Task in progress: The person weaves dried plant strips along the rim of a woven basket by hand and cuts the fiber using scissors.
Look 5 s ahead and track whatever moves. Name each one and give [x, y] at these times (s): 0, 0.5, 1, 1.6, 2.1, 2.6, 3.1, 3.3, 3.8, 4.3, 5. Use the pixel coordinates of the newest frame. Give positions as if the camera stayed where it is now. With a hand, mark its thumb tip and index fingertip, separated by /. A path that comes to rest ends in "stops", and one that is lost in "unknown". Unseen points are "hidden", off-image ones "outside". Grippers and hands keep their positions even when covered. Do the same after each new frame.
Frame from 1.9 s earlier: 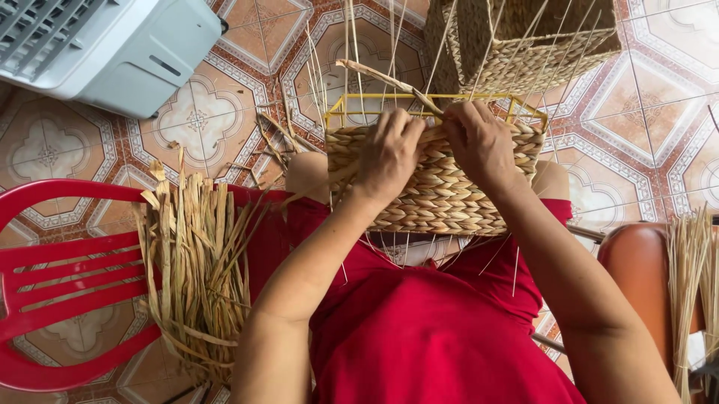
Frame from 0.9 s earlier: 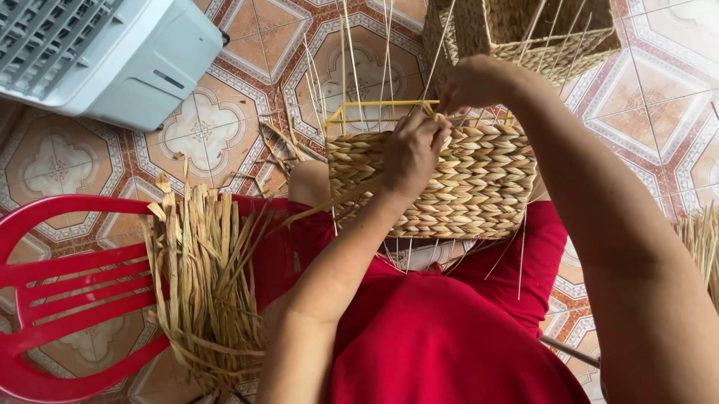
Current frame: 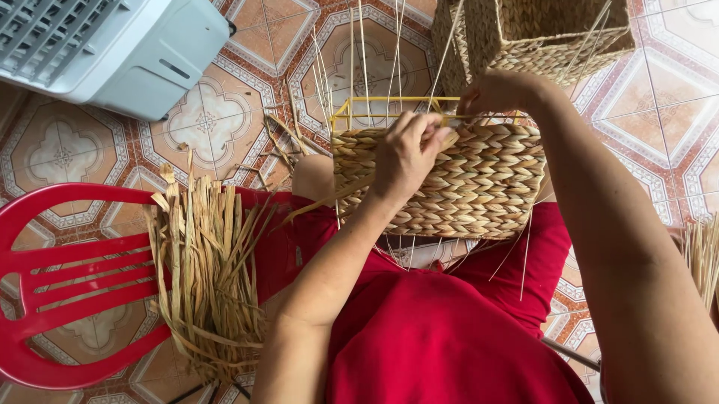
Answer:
left hand: [449, 131]/[437, 119] [435, 126]/[428, 124] [340, 160]/[338, 166] [422, 162]/[416, 130] [385, 119]/[384, 113] [421, 103]/[430, 73] [387, 94]/[403, 69] [401, 131]/[378, 94] [399, 142]/[398, 124] [405, 142]/[386, 136] [414, 145]/[417, 134]
right hand: [464, 116]/[457, 117] [456, 114]/[449, 110] [460, 62]/[460, 65] [463, 106]/[457, 107] [423, 125]/[426, 122] [439, 117]/[445, 110] [434, 112]/[440, 108] [426, 117]/[421, 113] [426, 114]/[432, 102] [409, 117]/[412, 111] [409, 110]/[409, 111]

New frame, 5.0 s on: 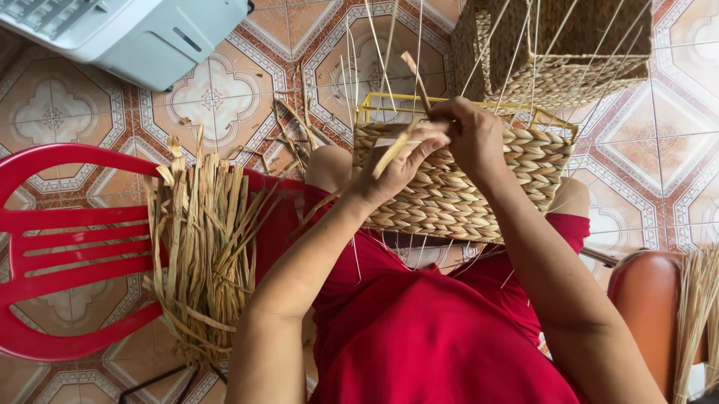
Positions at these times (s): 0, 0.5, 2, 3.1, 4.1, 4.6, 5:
left hand: [443, 145]/[447, 135] [408, 132]/[416, 114] [395, 129]/[386, 110] [412, 127]/[414, 115] [406, 142]/[395, 101] [396, 144]/[389, 127] [389, 121]/[383, 116]
right hand: [439, 111]/[439, 111] [435, 128]/[427, 124] [433, 120]/[444, 115] [424, 117]/[427, 109] [419, 115]/[414, 116] [417, 112]/[425, 109] [400, 132]/[399, 126]

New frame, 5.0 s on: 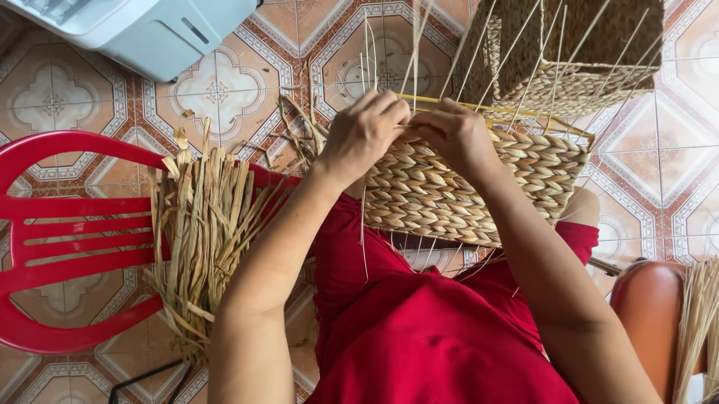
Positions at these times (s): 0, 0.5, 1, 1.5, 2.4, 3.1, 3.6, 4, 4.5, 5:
woven basket with yellow wire frame: [474, 182] [473, 180] [472, 177] [475, 177] [473, 171] [479, 170] [481, 177] stops
long dried plant strip: hidden hidden hidden hidden [228, 203] [260, 188] [301, 168] [313, 155] stops
left hand: [405, 117]/[399, 112] [421, 95]/[423, 93] [399, 122]/[391, 98] [382, 122]/[373, 118] [239, 185]/[236, 187] outside [408, 130]/[404, 119] [416, 115]/[414, 106] [424, 117]/[421, 112] [423, 119]/[413, 114]
right hand: [415, 129]/[415, 123] [435, 114]/[437, 114] [423, 115]/[419, 106] [420, 109]/[429, 107] [485, 183]/[481, 182] [489, 182]/[483, 178] [440, 116]/[447, 91] [439, 123]/[442, 119] [434, 130]/[439, 126] [433, 110]/[435, 110]

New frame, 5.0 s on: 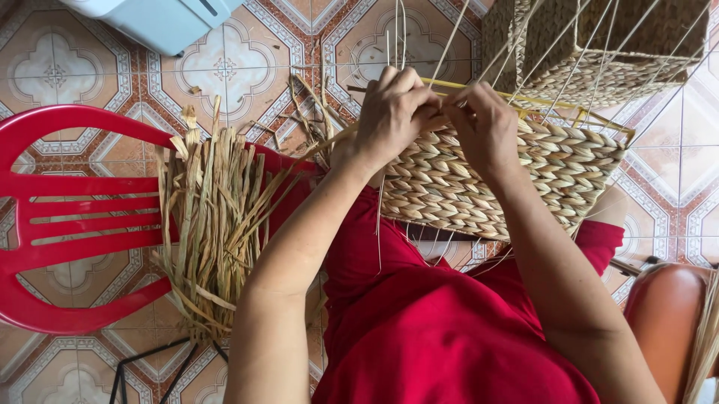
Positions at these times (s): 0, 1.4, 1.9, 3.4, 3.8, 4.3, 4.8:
woven basket with yellow wire frame: [501, 171] [499, 170] [500, 168] [495, 167] [492, 166] [495, 165] [482, 169]
long dried plant strip: [320, 145] [406, 9] [385, 113] [357, 49] [380, 68] [396, 31] [502, 54]
left hand: [438, 111]/[428, 106] [390, 50]/[418, 55] [385, 95]/[376, 91] [392, 95]/[395, 102] [392, 90]/[367, 71] [397, 94]/[408, 88] [374, 97]/[383, 99]
right hand: [449, 103]/[452, 103] [438, 86]/[442, 86] [428, 86]/[432, 84] [410, 93]/[419, 86] [412, 110]/[406, 92] [412, 111]/[413, 95] [497, 164]/[489, 146]

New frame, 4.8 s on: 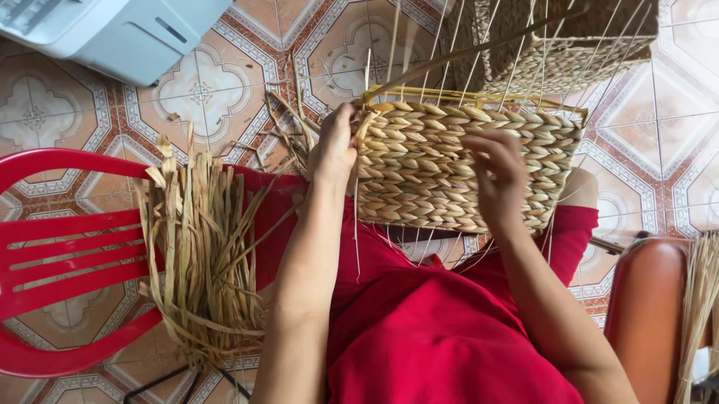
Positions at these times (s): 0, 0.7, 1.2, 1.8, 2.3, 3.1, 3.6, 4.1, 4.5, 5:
long dried plant strip: [466, 52] [471, 90] [390, 39] [313, 101] [353, 100] [321, 116] [280, 82] [290, 33] [306, 23] [276, 21]
left hand: [352, 104]/[361, 106] [355, 95]/[354, 92] [341, 90]/[341, 94] [237, 87]/[256, 85] [348, 100]/[350, 91] [364, 149]/[358, 170] [362, 120]/[365, 127] [354, 116]/[354, 113] [350, 107]/[349, 100] [351, 99]/[355, 98]
right hand: [476, 158]/[465, 142] [552, 196]/[543, 190] [546, 195]/[538, 191] [493, 178]/[491, 169] [381, 98]/[386, 98] [345, 102]/[361, 91] [347, 92]/[348, 89] [347, 85]/[347, 86] [344, 82]/[344, 81] [341, 86]/[349, 83]

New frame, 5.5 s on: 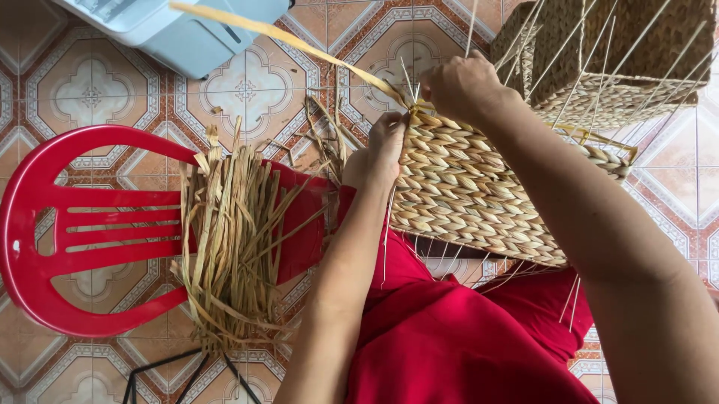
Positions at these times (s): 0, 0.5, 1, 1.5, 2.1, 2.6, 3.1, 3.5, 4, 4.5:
long dried plant strip: [294, 43] [291, 49] [355, 96] [370, 88] [343, 100] [316, 103] [294, 53] [466, 201] [464, 201] [477, 173]
left hand: [408, 116]/[407, 117] [420, 117]/[426, 123] [416, 116]/[424, 108] [409, 110]/[412, 107] [399, 103]/[404, 106] [397, 106]/[401, 109] [407, 104]/[403, 92] [415, 109]/[423, 100] [418, 109]/[423, 103] [422, 102]/[420, 94]
right hand: [435, 82]/[434, 96] [444, 100]/[430, 107] [443, 101]/[441, 101] [430, 103]/[433, 103] [404, 103]/[416, 95] [408, 125]/[440, 104] [452, 178]/[459, 171] [452, 127]/[447, 121] [534, 38]/[524, 48] [440, 97]/[433, 94]

